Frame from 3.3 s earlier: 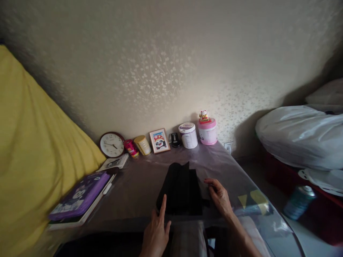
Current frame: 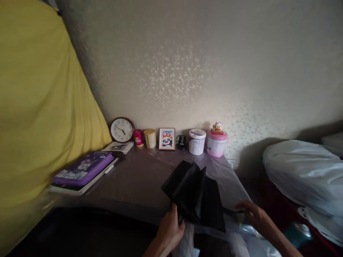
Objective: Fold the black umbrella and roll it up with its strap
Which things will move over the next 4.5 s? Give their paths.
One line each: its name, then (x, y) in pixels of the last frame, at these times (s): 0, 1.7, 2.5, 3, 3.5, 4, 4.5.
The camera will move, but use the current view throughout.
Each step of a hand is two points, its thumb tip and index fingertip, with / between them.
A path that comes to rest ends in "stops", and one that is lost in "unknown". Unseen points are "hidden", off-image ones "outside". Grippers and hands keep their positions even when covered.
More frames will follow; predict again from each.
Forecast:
black folding umbrella: (193, 195) (200, 202) (203, 205) (202, 206) (203, 203) (200, 196) (198, 194)
left hand: (184, 221)/(178, 203) (188, 229)/(182, 208) (189, 234)/(188, 202) (188, 234)/(187, 203) (188, 231)/(184, 202) (187, 223)/(183, 198) (188, 221)/(183, 196)
right hand: (241, 208)/(235, 206) (189, 179)/(185, 180) (199, 177)/(196, 174) (193, 182)/(191, 183) (224, 179)/(223, 178) (222, 203)/(223, 198) (209, 189)/(209, 182)

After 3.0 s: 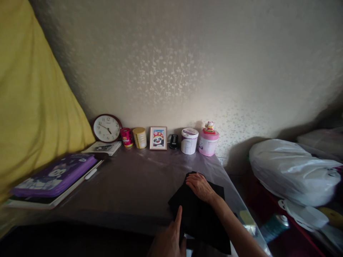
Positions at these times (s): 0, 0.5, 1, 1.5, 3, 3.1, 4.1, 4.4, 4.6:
black folding umbrella: (196, 208) (196, 205) (193, 198) (191, 197) (191, 194) (191, 194) (189, 197) stops
left hand: (182, 241)/(179, 207) (182, 238)/(177, 206) (180, 228)/(176, 202) (181, 226)/(176, 200) unknown
right hand: (186, 183)/(184, 184) (216, 180)/(215, 178) (216, 204)/(216, 199) (203, 191)/(202, 184) (177, 186)/(178, 176) (177, 186)/(177, 176) (189, 174)/(186, 169) (180, 183)/(177, 184) (187, 175)/(184, 173)

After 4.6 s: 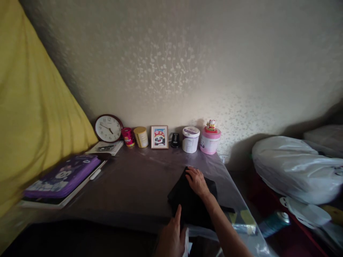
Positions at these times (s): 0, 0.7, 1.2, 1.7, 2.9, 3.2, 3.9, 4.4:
left hand: (183, 228)/(179, 206) (181, 226)/(177, 206) (181, 226)/(177, 206) (181, 226)/(177, 205) (180, 225)/(172, 203) (181, 227)/(180, 202) (179, 226)/(177, 202) (179, 224)/(177, 201)
right hand: (188, 176)/(185, 173) (216, 187)/(215, 185) (209, 189)/(208, 187) (196, 181)/(198, 173) (180, 182)/(178, 178) (181, 184)/(177, 180) (189, 174)/(185, 171) (203, 174)/(201, 171)

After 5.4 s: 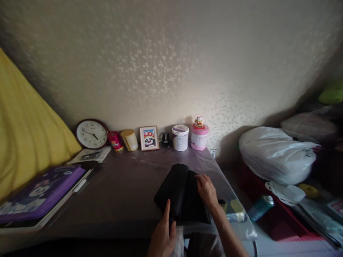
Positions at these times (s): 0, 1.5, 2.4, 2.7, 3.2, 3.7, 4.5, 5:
right hand: (199, 182)/(194, 178) (202, 188)/(203, 186) (174, 177)/(178, 169) (173, 179)/(174, 170) (175, 185)/(171, 185) (175, 181)/(171, 180) (191, 192)/(186, 189) (186, 225)/(183, 230)

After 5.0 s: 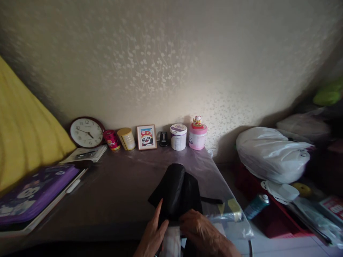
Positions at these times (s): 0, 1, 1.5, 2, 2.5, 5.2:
left hand: (167, 217)/(161, 199) (167, 222)/(163, 200) (168, 225)/(164, 201) (167, 225)/(160, 204) (168, 224)/(164, 200) (168, 219)/(166, 211)
right hand: (184, 226)/(180, 230) (190, 185)/(190, 179) (175, 178)/(178, 170) (170, 183)/(167, 177) (169, 191)/(163, 190) (200, 198)/(198, 197)

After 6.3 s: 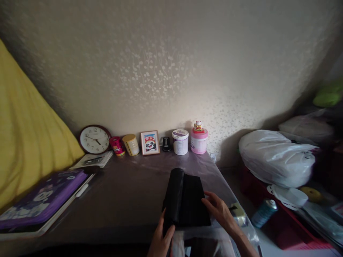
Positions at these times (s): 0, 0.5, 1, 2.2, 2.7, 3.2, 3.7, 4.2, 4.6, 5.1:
right hand: (204, 199)/(203, 194) (201, 194)/(202, 189) (195, 187)/(193, 180) (170, 194)/(166, 192) (178, 178)/(173, 176) (180, 176)/(176, 174) (203, 181)/(201, 179) (199, 181)/(199, 179) (194, 183)/(197, 179) (188, 181)/(188, 178)

